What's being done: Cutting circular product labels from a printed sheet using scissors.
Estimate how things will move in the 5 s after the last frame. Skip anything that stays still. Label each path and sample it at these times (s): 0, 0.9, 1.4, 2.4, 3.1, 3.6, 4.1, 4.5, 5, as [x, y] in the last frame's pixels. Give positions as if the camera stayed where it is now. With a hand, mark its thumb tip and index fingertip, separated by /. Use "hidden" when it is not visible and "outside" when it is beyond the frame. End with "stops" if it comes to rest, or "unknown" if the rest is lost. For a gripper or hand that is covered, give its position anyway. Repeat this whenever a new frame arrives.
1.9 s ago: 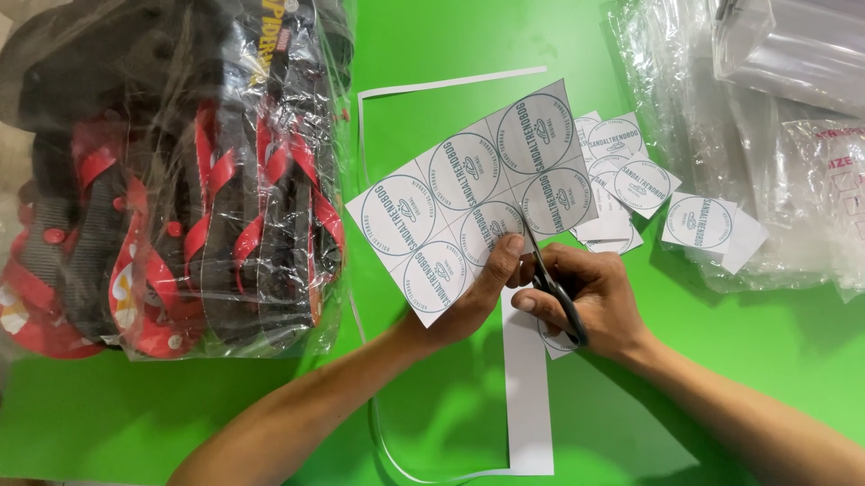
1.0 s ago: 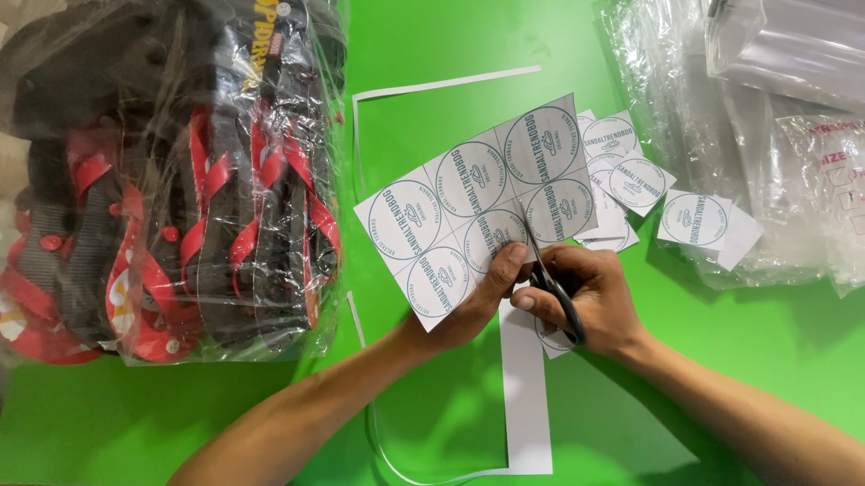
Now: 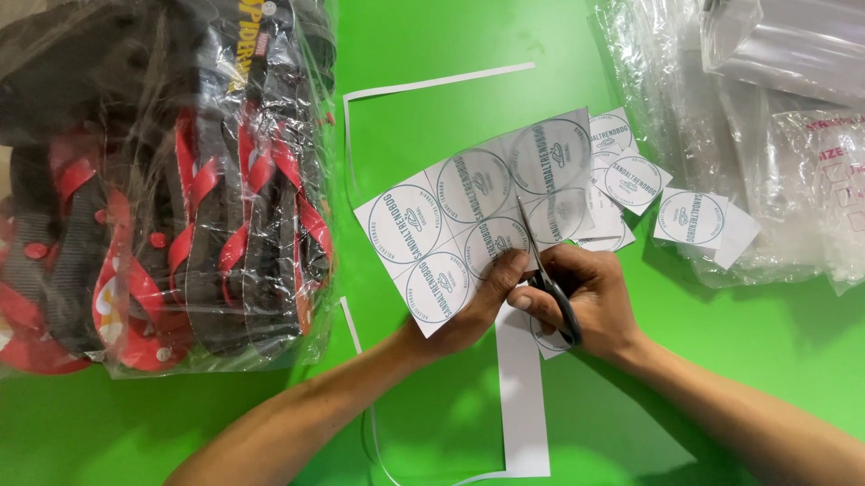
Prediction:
black-handled scissors: [543, 278] [543, 278] [557, 303] [637, 207] [556, 281] stops
printed label sheet: [477, 213] [476, 213] [421, 180] [508, 166] [432, 124] [472, 144] stops
left hand: [526, 247]/[536, 244] [537, 257]/[546, 255] [472, 212]/[461, 184] [503, 233]/[487, 248] [442, 188]/[458, 197] [469, 203]/[480, 211] [481, 207]/[492, 215] stops
right hand: [517, 296]/[528, 282] [517, 292]/[530, 281] [527, 340]/[541, 315] [581, 226]/[599, 208] [536, 317]/[532, 289] [535, 329]/[529, 294] [536, 326]/[531, 296] [536, 324]/[535, 298] [529, 321]/[534, 299]

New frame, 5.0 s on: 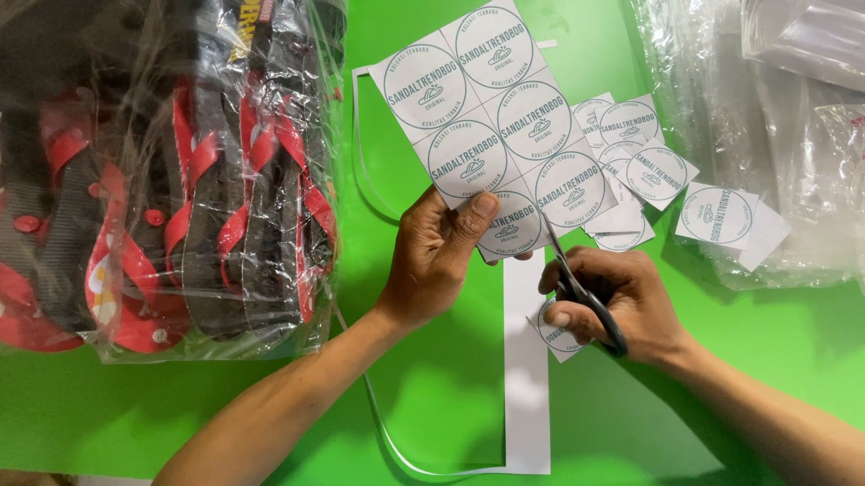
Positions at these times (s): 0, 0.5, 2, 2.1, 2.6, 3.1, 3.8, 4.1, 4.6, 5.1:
printed label sheet: [491, 130] [490, 129] [501, 135] [501, 136] [502, 135] [508, 138] [515, 142] [517, 140] stops
left hand: [500, 202]/[515, 206] [498, 200]/[512, 207] [501, 202]/[509, 211] [499, 202]/[510, 210] [499, 203]/[509, 212] [507, 207]/[514, 217] [511, 212]/[517, 222] [510, 212]/[517, 221] [508, 214]/[515, 223] [511, 224]/[514, 232]

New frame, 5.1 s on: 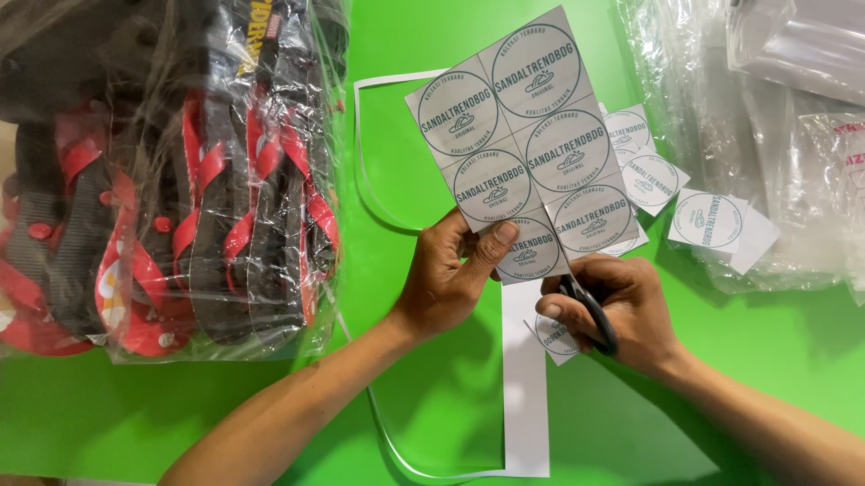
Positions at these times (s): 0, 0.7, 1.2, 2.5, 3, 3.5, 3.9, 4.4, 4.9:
black-handled scissors: [574, 288] [581, 279] [597, 274] [559, 284] stops
printed label sheet: [518, 147] [511, 144] [512, 144] [516, 131] [510, 138] [539, 158] [546, 163] stops
single square label with round logo: hidden [534, 273] [519, 298] stops
left hand: [507, 229]/[510, 237] [536, 244]/[510, 264] [458, 222]/[474, 228] [481, 212]/[494, 255] [493, 215]/[502, 253] [519, 232]/[517, 269] [520, 239]/[520, 272] stops
right hand: [537, 305]/[543, 295] [550, 300]/[563, 283] [558, 291]/[581, 272] [523, 315]/[529, 285] [520, 322]/[530, 294] [523, 324]/[532, 296] [526, 331]/[534, 299] [531, 324]/[537, 298] [531, 318]/[541, 299]

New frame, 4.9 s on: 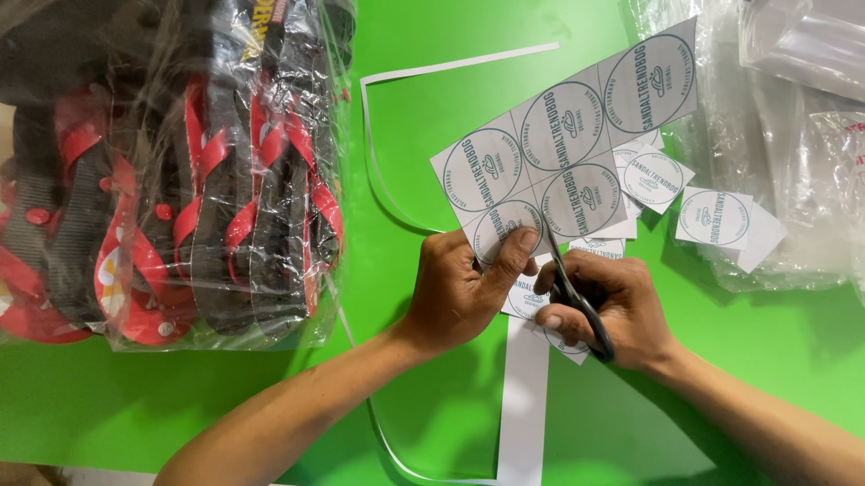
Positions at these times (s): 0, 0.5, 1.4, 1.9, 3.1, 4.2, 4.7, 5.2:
printed label sheet: [557, 155] [555, 153] [546, 150] [541, 160] [546, 164] [551, 171] [557, 175] [558, 174]
left hand: [531, 236]/[531, 270] [530, 232]/[530, 269] [520, 236]/[511, 267] [508, 220]/[497, 259] [511, 224]/[501, 259] [516, 231]/[508, 264] stops

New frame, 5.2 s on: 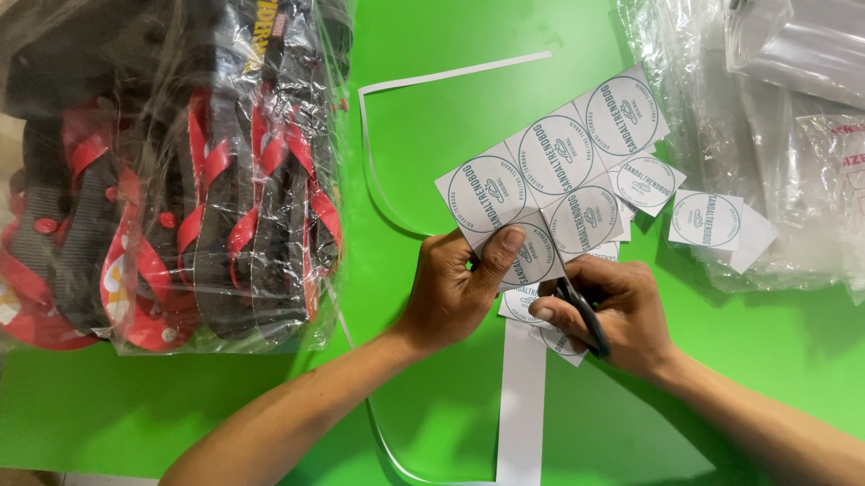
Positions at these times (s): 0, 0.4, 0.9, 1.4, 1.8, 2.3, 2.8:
printed label sheet: [550, 178] [550, 177] [537, 188] [546, 198] [546, 203] [538, 193] [481, 137]
left hand: [512, 239]/[502, 273] [514, 231]/[504, 269] [475, 200]/[490, 202] [512, 204]/[504, 227] [508, 210]/[502, 229] [494, 200]/[485, 229] [447, 164]/[439, 160]

